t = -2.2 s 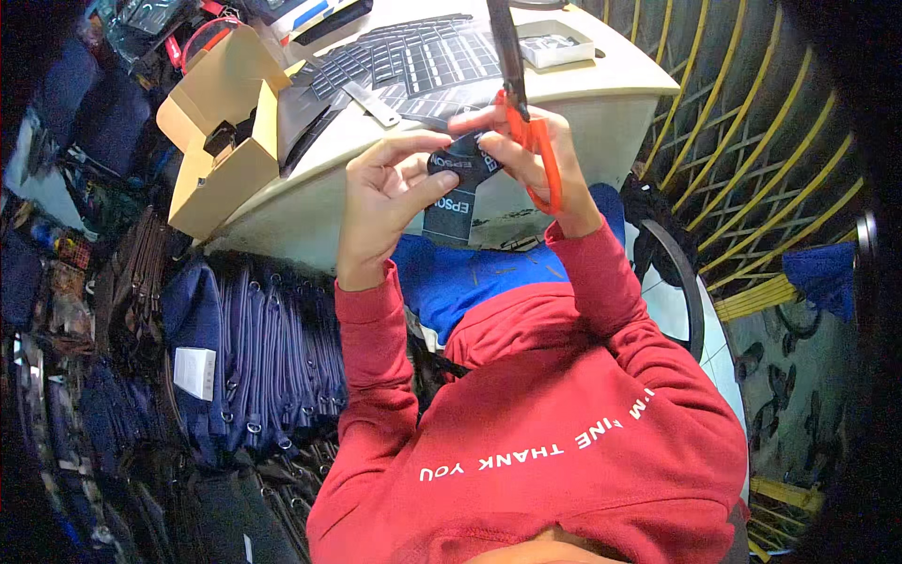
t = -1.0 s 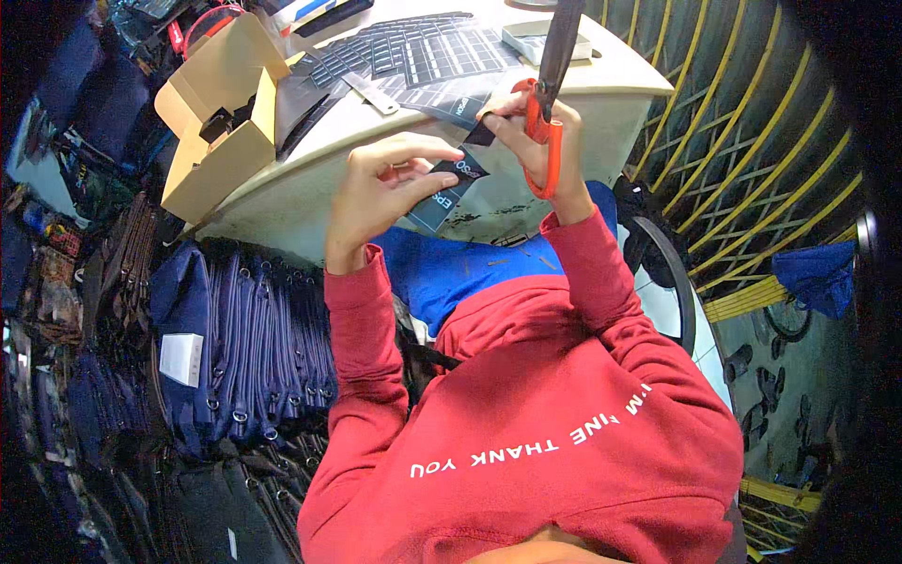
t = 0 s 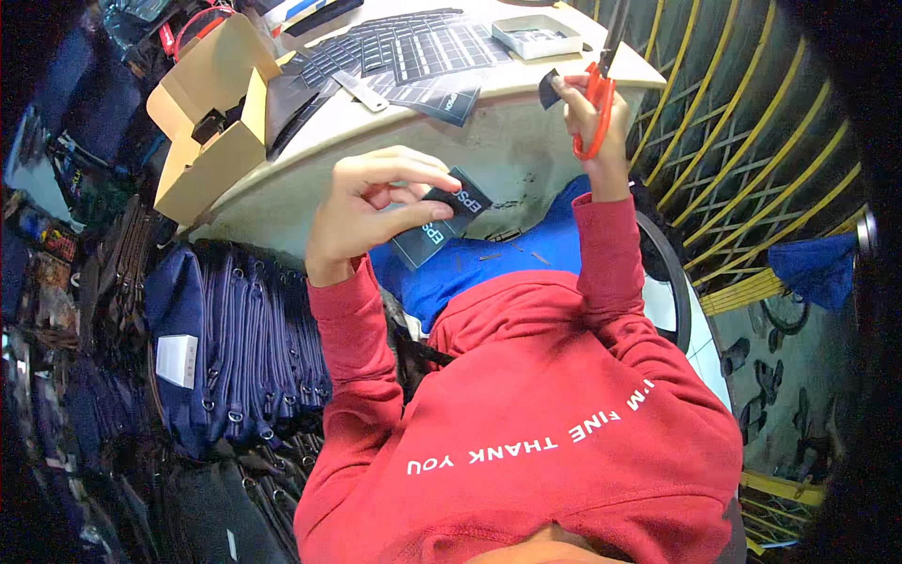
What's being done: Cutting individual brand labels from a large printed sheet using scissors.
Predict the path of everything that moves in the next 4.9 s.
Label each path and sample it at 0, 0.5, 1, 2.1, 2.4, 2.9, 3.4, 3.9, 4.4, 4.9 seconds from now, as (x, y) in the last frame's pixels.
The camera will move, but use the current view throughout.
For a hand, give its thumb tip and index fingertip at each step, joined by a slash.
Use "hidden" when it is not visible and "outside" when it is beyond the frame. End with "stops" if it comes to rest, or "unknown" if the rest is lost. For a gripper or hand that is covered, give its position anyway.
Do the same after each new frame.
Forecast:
orange-handled scissors: (603, 70) (574, 71) (493, 40) (517, 196) (506, 194) (505, 193) (519, 157) (531, 134) (514, 181) (535, 207)
single black Epson label: (548, 90) (534, 94) hidden (439, 70) stops
strip of two Epson labels: (440, 219) (435, 207) (432, 194) (431, 191) (433, 193) (436, 193) (436, 174) (477, 175) (428, 153) (418, 156)
left hand: (440, 217)/(450, 185) (436, 202)/(441, 152) (435, 194)/(435, 135) (431, 174)/(438, 151) (433, 176)/(443, 156) (439, 177)/(445, 155) (436, 161)/(446, 142) (470, 182)/(475, 153) (435, 177)/(427, 128) (424, 191)/(408, 125)
right hand: (558, 83)/(561, 83) (532, 90)/(544, 82) (496, 60)/(511, 48) (539, 231)/(521, 237) (534, 226)/(513, 241) (514, 209)/(524, 246) (528, 182)/(510, 210) (489, 168)/(499, 164) (514, 231)/(502, 199) (561, 244)/(539, 238)

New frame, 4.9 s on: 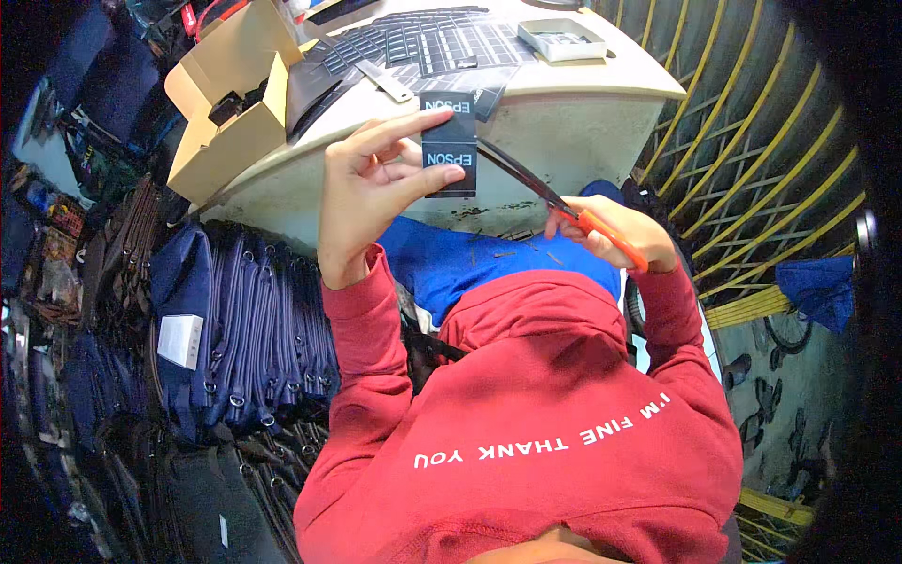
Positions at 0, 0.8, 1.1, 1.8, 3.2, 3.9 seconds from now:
strip of two Epson labels: (448, 144) (484, 177) (486, 182) stops
left hand: (452, 180)/(441, 113) (475, 215)/(486, 149) (473, 217)/(490, 155) (474, 222)/(495, 159) stops
right hand: (583, 242)/(559, 236) (595, 243)/(567, 243) (589, 248)/(570, 245) (585, 252)/(573, 245) stops

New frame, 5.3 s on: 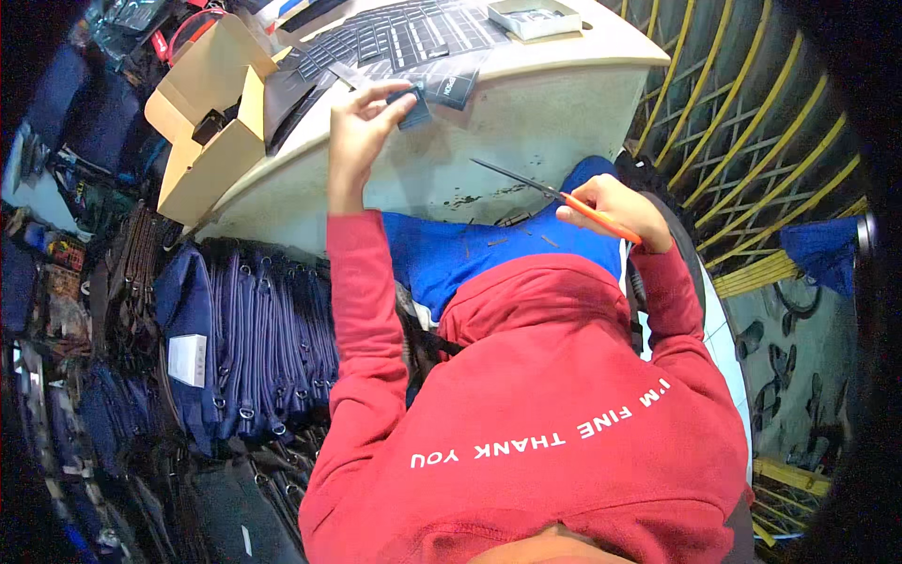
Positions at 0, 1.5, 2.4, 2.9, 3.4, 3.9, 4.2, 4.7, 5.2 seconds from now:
orange-handled scissors: (555, 195) (567, 207) (568, 213) (575, 216) (563, 160) (541, 141) (526, 107) (503, 117) (515, 119)
large Epson label sheet: (437, 37) (437, 37) (437, 37) (439, 33) (443, 88) (444, 178) (474, 156) (507, 195) (487, 197)
left hand: (414, 103)/(409, 86) (448, 49)/(438, 42) (487, 30)/(455, 16) (453, 48)/(447, 42) (389, 85)/(410, 75) (394, 189)/(421, 173) (426, 184)/(423, 152) (473, 163)/(473, 113) (468, 154)/(467, 129)
right hand: (560, 215)/(589, 221) (565, 223)/(587, 232) (569, 228)/(583, 238) (569, 230)/(585, 238) (548, 175)/(551, 189) (518, 163)/(532, 169) (518, 142)/(523, 133) (513, 149)/(495, 106) (514, 148)/(518, 122)

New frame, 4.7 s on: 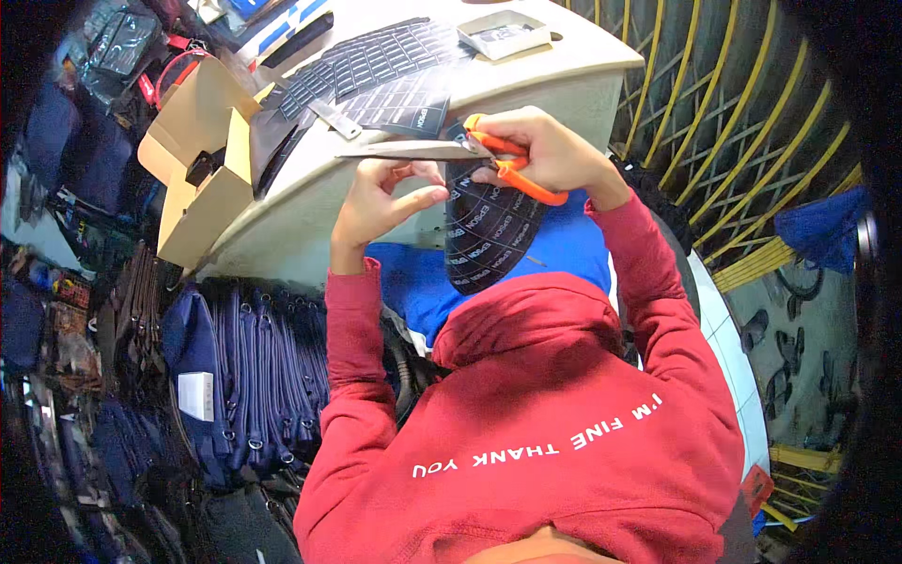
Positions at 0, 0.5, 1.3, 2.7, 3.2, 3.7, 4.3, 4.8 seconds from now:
orange-handled scissors: (468, 149) (478, 151) (550, 191) (531, 225) (528, 226) stops
large Epson label sheet: (490, 219) (463, 226) (361, 222) stops
left hand: (444, 198)/(441, 147) (439, 189)/(438, 163) (283, 163)/(292, 160) (294, 166)/(302, 163) stops
right hand: (479, 182)/(460, 139) (480, 181)/(482, 154) (549, 222)/(537, 216) (556, 266)/(535, 249) (554, 269)/(528, 243) (544, 268)/(534, 249) (538, 258)/(539, 252) (538, 259)/(545, 254)

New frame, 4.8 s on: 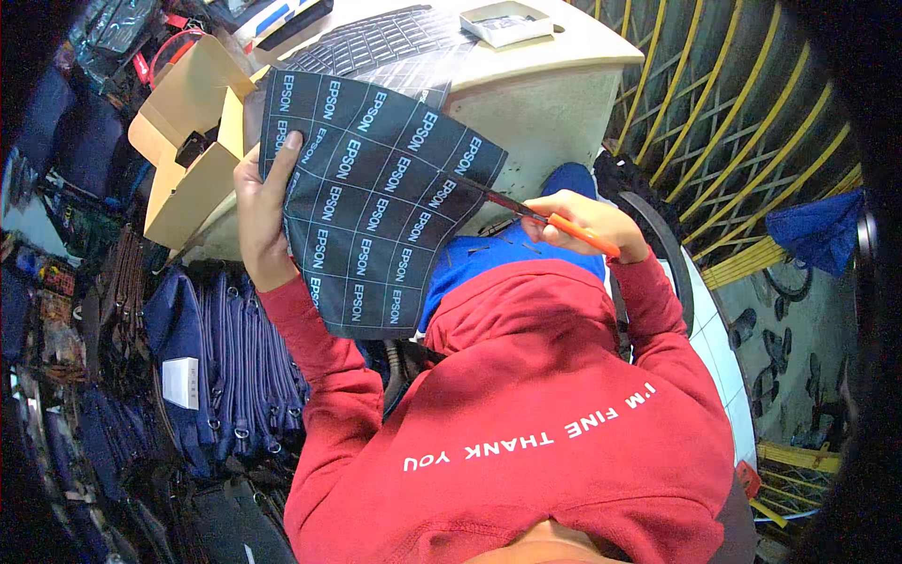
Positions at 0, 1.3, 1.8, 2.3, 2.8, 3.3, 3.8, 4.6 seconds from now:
orange-handled scissors: (524, 210) (523, 168) (507, 177) (532, 166) (518, 173) (524, 169) (515, 167) (516, 196)
large Epson label sheet: (372, 195) (391, 97) (411, 95) (412, 89) (420, 72) (418, 75) (416, 79) (423, 84)
left hand: (296, 138)/(303, 131) (340, 36)/(333, 32) (406, 35)/(386, 13) (475, 126)/(433, 73) (441, 78)/(433, 59) (443, 93)/(468, 106) (449, 100)/(467, 107) (462, 108)/(470, 116)
right hand: (540, 238)/(544, 237) (557, 193)/(521, 208) (504, 189)/(504, 205) (525, 184)/(524, 193) (508, 192)/(512, 197) (510, 189)/(516, 189) (504, 185)/(507, 190) (511, 214)/(520, 217)

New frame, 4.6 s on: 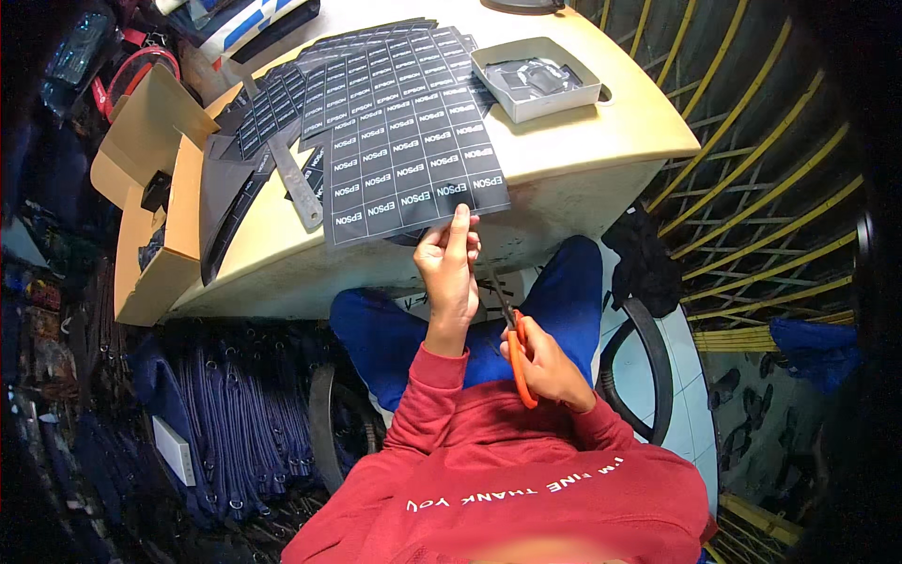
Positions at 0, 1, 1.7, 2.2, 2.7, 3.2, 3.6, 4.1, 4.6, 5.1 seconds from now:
orange-handled scissors: (510, 319) (498, 273) (495, 270) (493, 273) (493, 273) (493, 273) (493, 272) (492, 273) (492, 270) (497, 262)
large Epson label sheet: (410, 169) (420, 178) (421, 180) (419, 180) (421, 178) (425, 186) (425, 187) (426, 189) stops
left hand: (459, 211)/(469, 219) (474, 232)/(478, 236) (475, 234)/(475, 233) (476, 235)/(475, 231) (471, 226)/(473, 233) (470, 233)/(468, 232) (472, 242)/(468, 240) (472, 244)/(466, 238) (465, 235)/(451, 222) (467, 242)/(458, 231)
right hand: (500, 344)/(510, 341) (497, 297)/(484, 311) (500, 292)/(485, 316) (495, 295)/(487, 321) (494, 297)/(490, 324) (494, 296)/(477, 314) (494, 294)/(482, 318) (492, 294)/(489, 322) (491, 291)/(489, 319) (497, 285)/(486, 307)

